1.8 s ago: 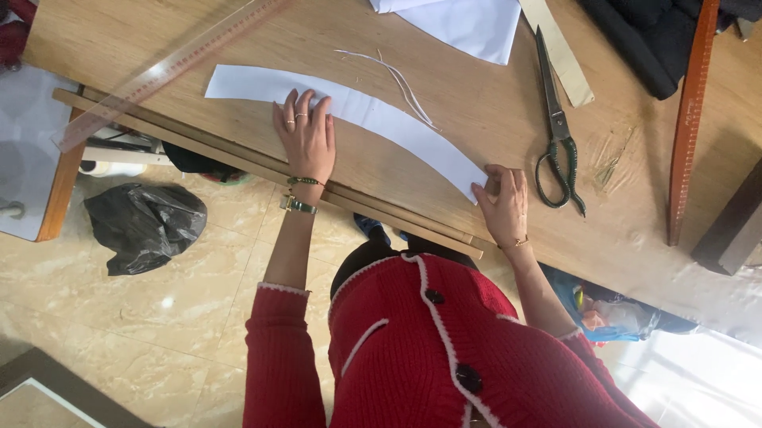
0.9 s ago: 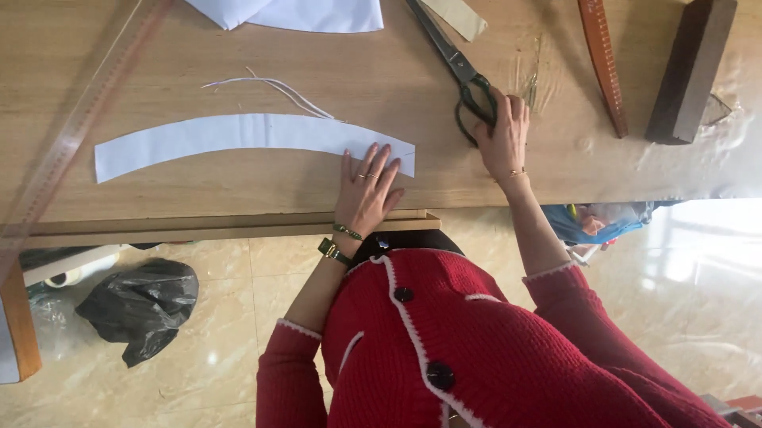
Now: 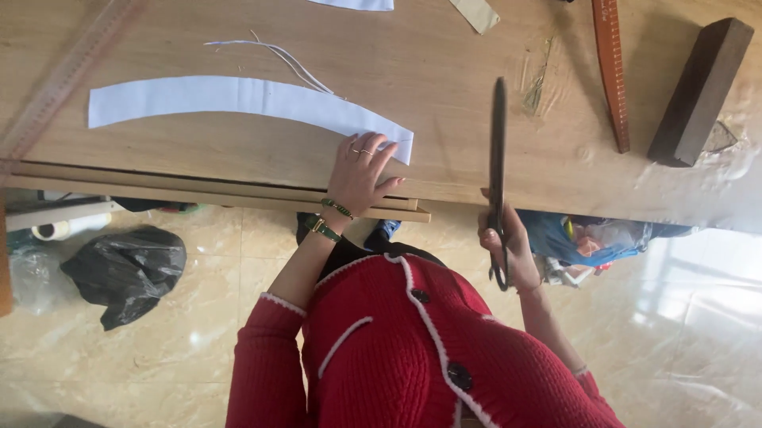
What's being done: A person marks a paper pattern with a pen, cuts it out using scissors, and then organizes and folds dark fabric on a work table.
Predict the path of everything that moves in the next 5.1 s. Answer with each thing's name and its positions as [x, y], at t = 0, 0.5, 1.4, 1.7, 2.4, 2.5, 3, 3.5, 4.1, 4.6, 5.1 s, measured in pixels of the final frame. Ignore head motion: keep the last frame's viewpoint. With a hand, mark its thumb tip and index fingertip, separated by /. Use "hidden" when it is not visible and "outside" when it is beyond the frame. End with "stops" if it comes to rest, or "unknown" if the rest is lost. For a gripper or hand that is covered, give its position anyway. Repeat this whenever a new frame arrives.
curved white fabric strip: [252, 95] [253, 91] [254, 92] [254, 92] [294, 100] [325, 95] [342, 77] [332, 69] [308, 61] stops
large tailor's scissors: [497, 190] [403, 256] [384, 218] [388, 221] [431, 214] [435, 213] [392, 196] [288, 194] [222, 193] [199, 165] [198, 162]
left hand: [400, 176]/[395, 144] [388, 173]/[394, 138] [386, 172]/[393, 137] [385, 173]/[393, 137] [420, 174]/[429, 132] [444, 167]/[454, 122] [325, 124]/[321, 109] [187, 104]/[186, 94] [169, 85]/[154, 74] [173, 94]/[161, 80] [174, 94]/[160, 77]
right hand: [484, 229]/[483, 195] [422, 280]/[401, 254] [378, 229]/[386, 218] [377, 228]/[389, 219] [432, 230]/[425, 214] [438, 227]/[426, 214] [412, 217]/[387, 215] [315, 205]/[297, 208] [240, 207]/[237, 205] [202, 179]/[214, 168] [199, 176]/[206, 176]

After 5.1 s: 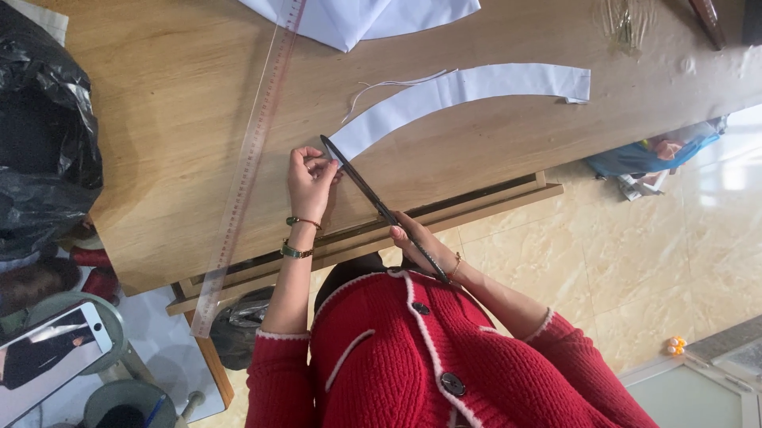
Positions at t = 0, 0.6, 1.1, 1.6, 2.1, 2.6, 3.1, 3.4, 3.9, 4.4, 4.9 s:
large tailor's scissors: [386, 213] [518, 196] [627, 150] [637, 74] [626, 33] [633, 35] [633, 47] stops
thin white fabric scraps: [393, 83] [410, 82] [524, 71] [568, 102] [573, 98] [455, 136] [294, 322] [272, 298] hidden hidden hidden
left hand: [333, 164]/[318, 155] [383, 90]/[384, 80] [538, 96]/[539, 92] [569, 114]/[579, 111] [569, 105]/[568, 106] [449, 148]/[443, 151] [298, 318]/[301, 317] [259, 308]/[264, 308] [360, 252]/[364, 242] [350, 211]/[365, 188] [449, 176]/[435, 168]
right hand: [392, 224]/[382, 222] [541, 217]/[503, 205] [651, 157]/[620, 146] [628, 96]/[655, 69] [622, 75]/[655, 24] [623, 85]/[666, 38] [501, 145]/[515, 114] [471, 178]/[482, 148] [523, 206]/[557, 181] [623, 148]/[672, 125] outside

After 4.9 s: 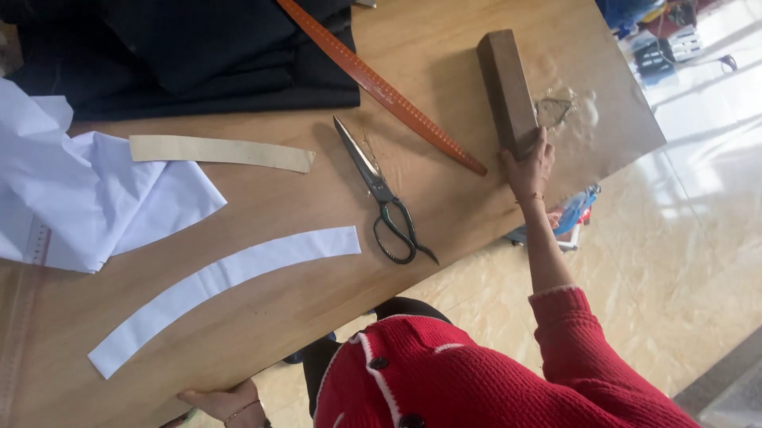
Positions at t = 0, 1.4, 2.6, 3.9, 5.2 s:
dark wooden block: [508, 93] outside stops
curved brown wooden ruler: [375, 83] [494, 46] [285, 251] outside hidden
left hand: [179, 381]/[189, 361] [202, 373]/[210, 375] [188, 396]/[178, 404] outside [206, 329]/[171, 337]
right hand: [505, 151]/[545, 125] [501, 93]/[516, 69] [356, 277]/[346, 255] outside [335, 290]/[329, 274]

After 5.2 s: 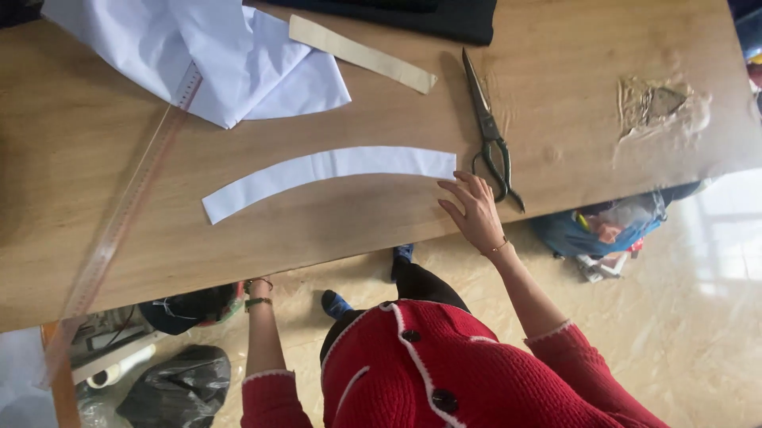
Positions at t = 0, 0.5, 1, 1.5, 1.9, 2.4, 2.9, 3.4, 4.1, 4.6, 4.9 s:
wooden drawer: hidden hidden [259, 319] [260, 374] [258, 390] [262, 411] [258, 418] [260, 416] [271, 397] [253, 330] [246, 272]
beige curved pattern strip: [363, 55] [352, 47] [404, 61] [410, 210] [402, 302] [320, 341] [338, 344] [338, 344] [338, 344] [338, 344] hidden
folded beige cloth: [356, 272] [356, 272] [356, 272] [356, 272] [356, 272] [356, 272] [356, 309] [354, 314] [449, 306] [528, 278] [542, 284]
left hand: [302, 215]/[270, 214] [279, 235]/[259, 238] [265, 324]/[256, 323] [269, 376]/[264, 375] [275, 389]/[271, 391] [280, 411]/[275, 411] [280, 417]/[271, 416] [280, 421]/[283, 404] [281, 387]/[276, 383] [272, 317]/[277, 320] [252, 275]/[262, 275]
right hand: [441, 200]/[440, 184] [393, 79]/[397, 43] [422, 99]/[427, 97] [425, 280]/[427, 278] [443, 388]/[437, 379] [352, 401]/[348, 394] [389, 351]/[396, 323] [378, 345]/[387, 320] [528, 313]/[526, 292] [519, 301]/[516, 281] [578, 307]/[571, 286]

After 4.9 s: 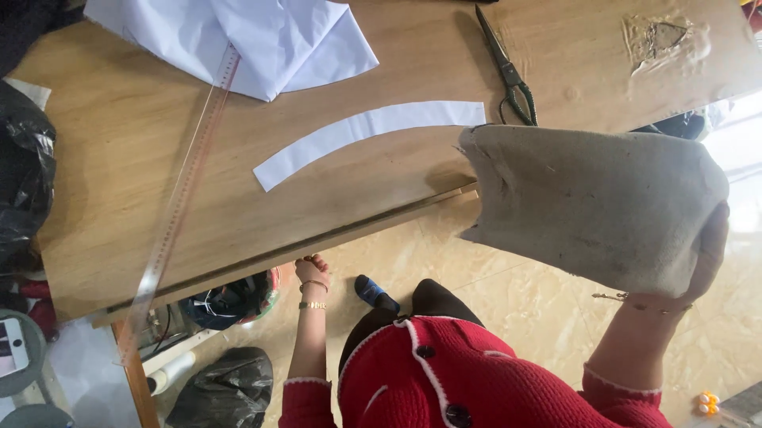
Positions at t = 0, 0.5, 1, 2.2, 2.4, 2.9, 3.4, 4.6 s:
curved white fabric strip: [363, 125] [363, 125] [363, 125] [363, 125] [363, 125] [350, 143] [370, 129] [536, 30]
large tailor's scissors: [510, 75] [510, 75] [504, 80] [203, 94] [108, 124] [49, 121] [89, 130] [89, 130]
folded beige cloth: [589, 208] [501, 185] [398, 141] [270, 83] [270, 83] [270, 83] [284, 75] [167, 54]
large white cloth: [244, 42] [244, 42] [244, 42] [244, 42] [244, 42] [244, 42] [244, 42] outside
left hand: [298, 256]/[308, 255] [363, 248]/[378, 214] [358, 146]/[369, 143] [216, 153]/[200, 130] [149, 145]/[97, 128] [109, 144]/[52, 134] [351, 138]/[348, 98] [203, 129]/[197, 96]
right hand: [632, 214]/[621, 200] [550, 137]/[535, 129] [489, 57]/[495, 24] [190, 92]/[188, 78] [221, 114]/[216, 73] [373, 123]/[385, 90] [404, 122]/[418, 94] [604, 25]/[614, 17]

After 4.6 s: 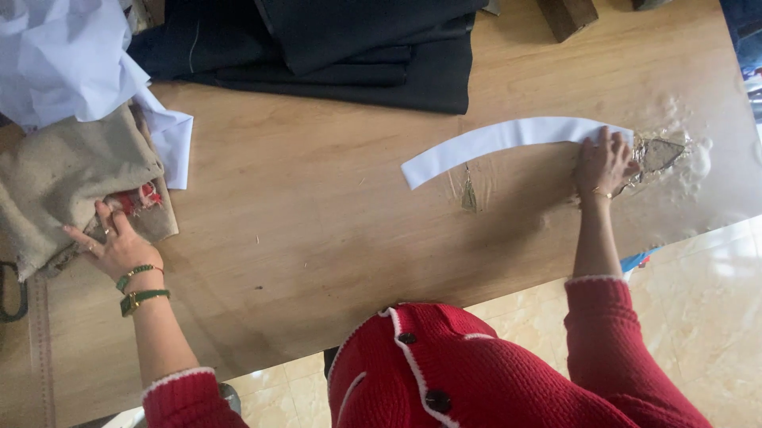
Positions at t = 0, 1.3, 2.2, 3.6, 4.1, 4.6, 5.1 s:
curved white fabric strip: [514, 132] [635, 67] stops
large white cloth: [69, 65] [121, 95] stops
dark fabric with chalk lines: [316, 74] [323, 69] [285, 158] [349, 177] [379, 184] [426, 183] [375, 163]
plain dark fabric piece: [363, 26] [363, 26] [421, 164] [526, 67] stops
left hand: [126, 251]/[121, 215] [143, 250]/[113, 219] [314, 220]/[284, 214] [312, 209]/[291, 208] [365, 214]/[355, 209] [424, 224]/[427, 227] [354, 189]/[351, 196]
right hand: [589, 138]/[603, 128] [396, 109]/[383, 69] [412, 290]/[391, 273] [410, 146]/[410, 121] [422, 180]/[430, 160] [490, 162]/[501, 146] [424, 212]/[432, 159]

